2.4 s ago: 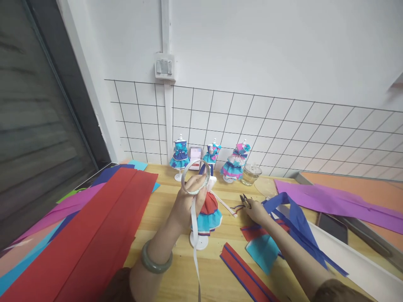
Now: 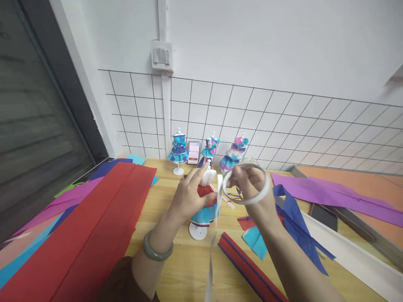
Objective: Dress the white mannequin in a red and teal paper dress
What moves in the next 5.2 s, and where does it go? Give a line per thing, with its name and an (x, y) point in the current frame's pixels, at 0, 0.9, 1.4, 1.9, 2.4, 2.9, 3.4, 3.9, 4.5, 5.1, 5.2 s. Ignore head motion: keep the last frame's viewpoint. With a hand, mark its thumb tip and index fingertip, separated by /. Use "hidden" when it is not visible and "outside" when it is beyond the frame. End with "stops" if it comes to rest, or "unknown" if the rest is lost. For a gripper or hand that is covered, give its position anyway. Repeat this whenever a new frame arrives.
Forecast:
white mannequin with red and teal skirt: (205, 202) (204, 202) (205, 201) (205, 202) (204, 203) (204, 203) (207, 210) (204, 213) (197, 199) (196, 203) (197, 203)
white tape roll: (246, 184) (228, 206) stops
left hand: (215, 193)/(210, 163) (205, 178)/(206, 165) (206, 178)/(207, 165) (204, 179)/(208, 165) (200, 175)/(201, 162) (200, 174)/(203, 162) (196, 170)/(194, 161) (208, 182)/(212, 181) (197, 171)/(193, 173) (197, 172)/(193, 171) (199, 172)/(196, 171)
right hand: (236, 169)/(232, 174) (253, 211)/(245, 200) unknown

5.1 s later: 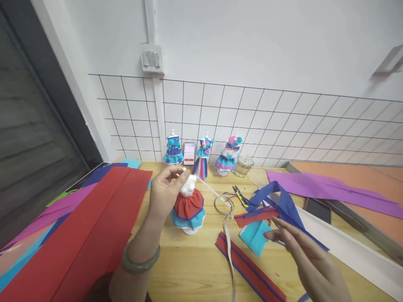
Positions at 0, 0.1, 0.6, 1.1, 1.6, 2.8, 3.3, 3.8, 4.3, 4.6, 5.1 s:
white mannequin with red and teal skirt: (188, 205) (190, 205) (191, 207) (192, 210) (190, 206) (190, 206) (188, 210) (187, 211) (186, 213) (190, 213) (195, 221)
long red paper strip with blue trim: (249, 268) (249, 268) (250, 274) (269, 283) (283, 282) (248, 255) (232, 250) (211, 221) (205, 222) (214, 235) (218, 236)
left hand: (189, 173)/(186, 172) (191, 174)/(188, 172) (195, 175)/(192, 171) (196, 178)/(194, 168) (176, 166)/(184, 163) (229, 230)/(248, 236) (188, 187)/(191, 177) (183, 193)/(188, 170) (190, 194)/(191, 172) (199, 183)/(199, 178) (196, 181)/(200, 173)
right hand: (280, 235)/(268, 225) (281, 234)/(271, 226) (250, 260)/(249, 266) (268, 269)/(268, 274) (276, 268)/(270, 275) (232, 238)/(226, 243) (222, 223)/(220, 233) (204, 203)/(209, 215) (204, 203)/(207, 213) (211, 211)/(216, 224) (209, 215)/(216, 229)

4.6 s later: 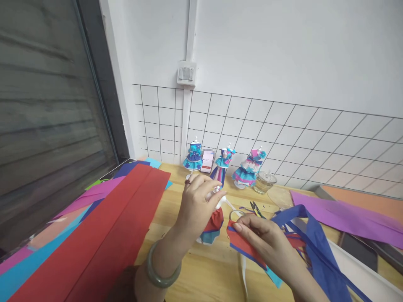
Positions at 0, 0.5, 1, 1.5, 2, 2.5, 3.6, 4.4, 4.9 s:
white mannequin with red and teal skirt: (213, 221) (218, 229) (212, 234) (213, 235) (214, 236) (214, 236) (217, 238) stops
long red paper strip with blue trim: (247, 246) (247, 248) (239, 234) (236, 231) (237, 231) (238, 231) (241, 229) (245, 230) (246, 232)
left hand: (225, 193)/(224, 188) (223, 190)/(226, 183) (226, 194)/(231, 185) (226, 196)/(235, 185) (227, 197)/(236, 187) (227, 197)/(237, 187) (224, 209)/(239, 186) (232, 209)/(241, 189) (229, 211)/(242, 190)
right hand: (234, 223)/(237, 237) (233, 227)/(238, 242) (228, 217)/(227, 227) (228, 213)/(227, 222) (229, 211)/(229, 224) (230, 211)/(230, 224) (233, 210)/(233, 221) (243, 215)/(238, 220) (241, 217)/(236, 222)

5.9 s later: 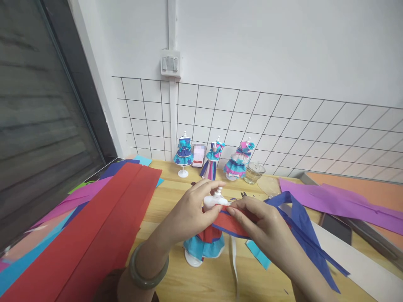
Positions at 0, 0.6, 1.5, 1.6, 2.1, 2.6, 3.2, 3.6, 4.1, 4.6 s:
left hand: (219, 206)/(229, 185) (219, 207)/(228, 189) (223, 208)/(230, 190) (224, 208)/(231, 189) (223, 209)/(229, 192) stops
right hand: (231, 209)/(226, 214) (233, 212)/(227, 218) (230, 212)/(231, 217) (231, 212)/(231, 218) (235, 216)/(228, 221) (233, 215)/(233, 223) (236, 217)/(230, 221) (234, 218)/(227, 221) (234, 217)/(231, 224) (232, 217)/(233, 227)

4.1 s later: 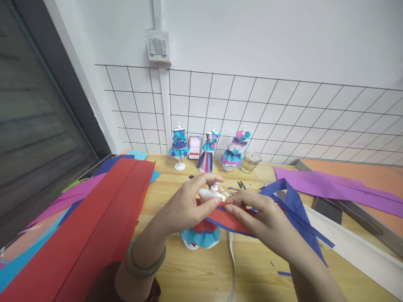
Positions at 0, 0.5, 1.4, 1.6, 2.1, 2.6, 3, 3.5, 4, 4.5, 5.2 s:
long red paper strip with blue trim: (230, 220) (229, 220) (229, 220) (230, 221) (231, 225) (232, 223) (233, 222) (236, 222) (238, 215) (234, 218) (234, 221)
left hand: (218, 199)/(223, 182) (217, 196)/(223, 182) (217, 196)/(223, 180) (216, 198)/(225, 180) (218, 202)/(227, 180) (218, 204)/(227, 181) (217, 204)/(227, 181) (212, 207)/(231, 179) (217, 206)/(230, 179) (214, 207)/(229, 183) (217, 208)/(229, 186)
right hand: (229, 206)/(226, 213) (227, 206)/(228, 215) (226, 205)/(224, 213) (227, 205)/(227, 214) (229, 212)/(222, 216) (227, 207)/(231, 213) (229, 206)/(232, 213) (235, 202)/(235, 214) (231, 217)/(231, 203) (238, 213)/(232, 212) (238, 218)/(228, 213)

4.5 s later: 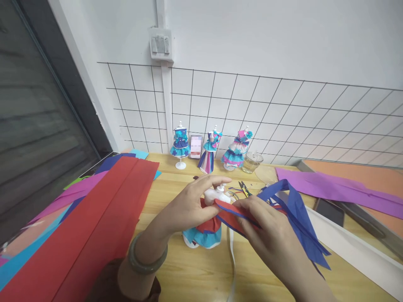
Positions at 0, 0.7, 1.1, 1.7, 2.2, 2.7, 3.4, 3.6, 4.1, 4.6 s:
long red paper strip with blue trim: (236, 218) (235, 221) (236, 226) (235, 225) (237, 227) (236, 227) (237, 229) (238, 230) (239, 227) (239, 224)
left hand: (216, 206)/(231, 183) (218, 208)/(231, 186) (225, 205)/(232, 187) (217, 208)/(233, 188) (222, 207)/(232, 188) (218, 208)/(235, 190) (221, 209)/(238, 188) stops
right hand: (240, 213)/(233, 212) (240, 218)/(230, 213) (239, 217)/(231, 216) (241, 218)/(229, 219) (239, 216)/(239, 228) (236, 220)/(235, 230) (238, 216)/(233, 221) (238, 215)/(236, 219) (240, 212)/(241, 215) (241, 211)/(235, 212)

